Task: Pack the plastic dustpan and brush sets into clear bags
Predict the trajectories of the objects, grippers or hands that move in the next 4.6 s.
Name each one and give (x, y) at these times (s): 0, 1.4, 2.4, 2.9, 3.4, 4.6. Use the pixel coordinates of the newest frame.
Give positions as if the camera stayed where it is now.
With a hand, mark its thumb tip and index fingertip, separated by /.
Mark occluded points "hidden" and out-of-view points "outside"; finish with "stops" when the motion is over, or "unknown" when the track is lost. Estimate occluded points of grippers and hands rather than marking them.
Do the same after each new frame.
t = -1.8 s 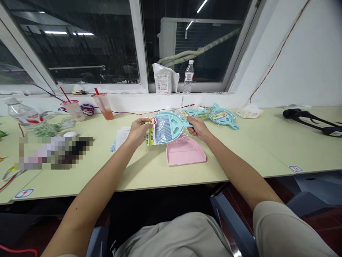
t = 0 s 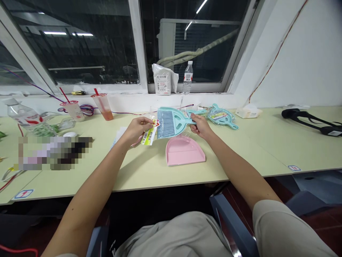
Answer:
yellow and white label card: (151, 133) (154, 128) (152, 128) (153, 126) (156, 126) (158, 128)

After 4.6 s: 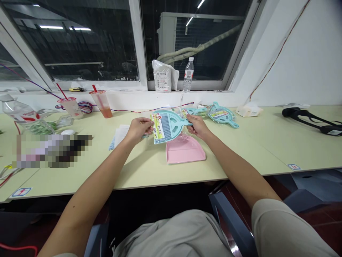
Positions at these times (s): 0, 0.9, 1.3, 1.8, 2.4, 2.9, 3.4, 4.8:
teal dustpan and brush set in clear bag: (169, 126) (169, 126) (170, 127) (170, 126) (170, 126) (170, 126) (169, 125) (170, 138)
yellow and white label card: (158, 126) (160, 126) (159, 127) (157, 126) (156, 126) (159, 128) (161, 126) (167, 127)
left hand: (155, 123)/(151, 123) (158, 124)/(155, 126) (161, 134)/(152, 134) (158, 130)/(148, 131) (157, 130)/(146, 134) (160, 130)/(153, 136) (159, 128)/(150, 129) (158, 124)/(156, 121)
right hand: (185, 114)/(190, 121) (185, 115)/(189, 121) (185, 115)/(189, 121) (185, 114)/(190, 121) (185, 115)/(190, 121) (185, 115)/(189, 122) (184, 115)/(189, 121) (178, 126)/(180, 121)

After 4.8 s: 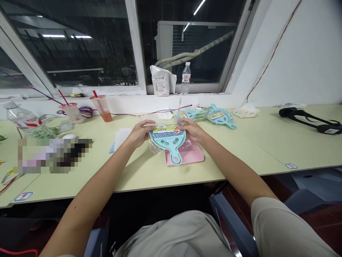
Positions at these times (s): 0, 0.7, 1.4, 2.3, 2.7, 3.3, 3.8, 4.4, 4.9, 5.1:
teal dustpan and brush set in clear bag: (169, 141) (171, 141) (169, 141) (174, 121) (186, 128) (196, 134) (202, 130) stops
pink dustpan: (187, 151) (187, 151) (187, 151) (187, 151) (187, 151) (187, 151) (187, 151) (178, 149) (180, 137) (175, 142)
pink brush with white bristles: (124, 137) (124, 137) (124, 137) (124, 137) (124, 137) (124, 137) (124, 137) (122, 136) (157, 130) (175, 138)
yellow and white label card: (166, 130) (168, 131) (157, 132) (168, 121) (179, 127) (191, 135) hidden hidden hidden hidden
left hand: (157, 127)/(155, 124) (156, 132)/(160, 129) (155, 130)/(160, 129) (162, 126)/(160, 126) (169, 136)/(170, 123) (168, 142)/(170, 141) (150, 131)/(151, 130) (146, 130)/(146, 130) (164, 113)/(163, 113) (179, 119)/(174, 121)
right hand: (177, 128)/(178, 123) (180, 129)/(180, 124) (160, 129)/(160, 131) (187, 131)/(188, 131) unknown

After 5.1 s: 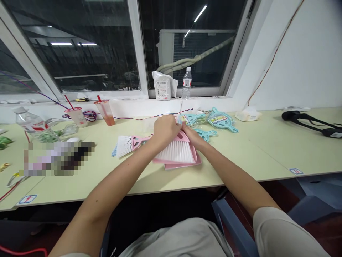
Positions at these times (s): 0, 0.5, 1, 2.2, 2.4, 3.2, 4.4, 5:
pink dustpan: (176, 148) (179, 146) (180, 145) (186, 136) (187, 134) (184, 137) (156, 127) (136, 125)
pink brush with white bristles: (177, 145) (179, 142) (181, 142) (186, 132) (187, 131) (184, 133) (155, 123) (134, 122)
yellow and white label card: hidden hidden hidden (157, 135) (153, 117) (177, 138) (152, 123) (134, 123)
left hand: (180, 123)/(175, 125) (175, 130)/(168, 134) (168, 126)/(166, 133) (152, 131)/(153, 131) (145, 116)/(146, 115) (167, 128)/(170, 128) (146, 127)/(149, 123) (127, 126)/(129, 121)
right hand: (180, 122)/(176, 132) (175, 134)/(177, 136) (178, 134)/(182, 134) (187, 127)/(189, 127) (188, 127)/(191, 126) (182, 132)/(186, 130) (174, 115)/(174, 118) unknown

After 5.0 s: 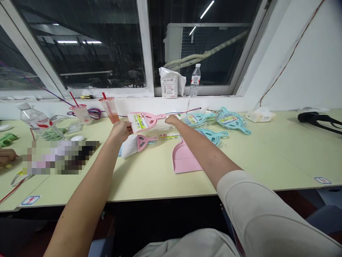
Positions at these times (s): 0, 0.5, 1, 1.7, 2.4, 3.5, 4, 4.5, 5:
pink dustpan: (144, 124) (144, 123) (153, 128) (160, 129) (158, 128) (164, 129) (166, 127) (167, 129) (169, 131)
pink brush with white bristles: (145, 121) (145, 120) (154, 126) (161, 127) (159, 126) (165, 126) (167, 125) (168, 127) (170, 130)
yellow and white label card: (140, 121) (140, 120) (148, 126) (156, 128) (153, 127) (160, 127) (161, 125) (162, 128) (164, 132)
clear plastic bag: hidden (172, 120) (181, 123) (179, 127) (179, 127) (178, 128) (174, 127) (172, 129) (170, 131)
left hand: (133, 124)/(135, 118) (132, 125)/(134, 119) (141, 128)/(143, 124) (149, 131)/(150, 128) (147, 131)/(148, 126) (151, 130)/(154, 127) (154, 128)/(156, 126) (152, 126)/(157, 125) (153, 127)/(153, 126)

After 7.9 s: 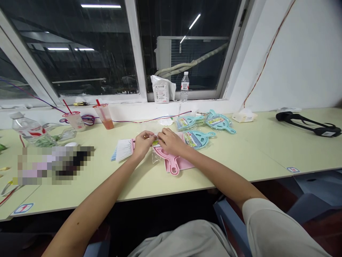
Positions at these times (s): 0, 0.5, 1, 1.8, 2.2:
pink dustpan: (166, 153) (168, 153) (167, 143) (161, 131) (166, 129)
pink brush with white bristles: (166, 153) (168, 153) (167, 142) (162, 130) (167, 127)
yellow and white label card: (156, 142) (155, 141) (162, 134) (157, 128) (161, 127)
clear plastic bag: (164, 152) (167, 150) (166, 141) (160, 131) (164, 129)
left hand: (156, 137)/(154, 135) (156, 135)/(152, 134) (152, 133)/(148, 132) (148, 131)/(145, 130) (152, 136)/(154, 136)
right hand: (159, 139)/(158, 140) (159, 139)/(157, 140) (176, 127)/(175, 131) (172, 135)/(174, 135) (176, 133)/(178, 130)

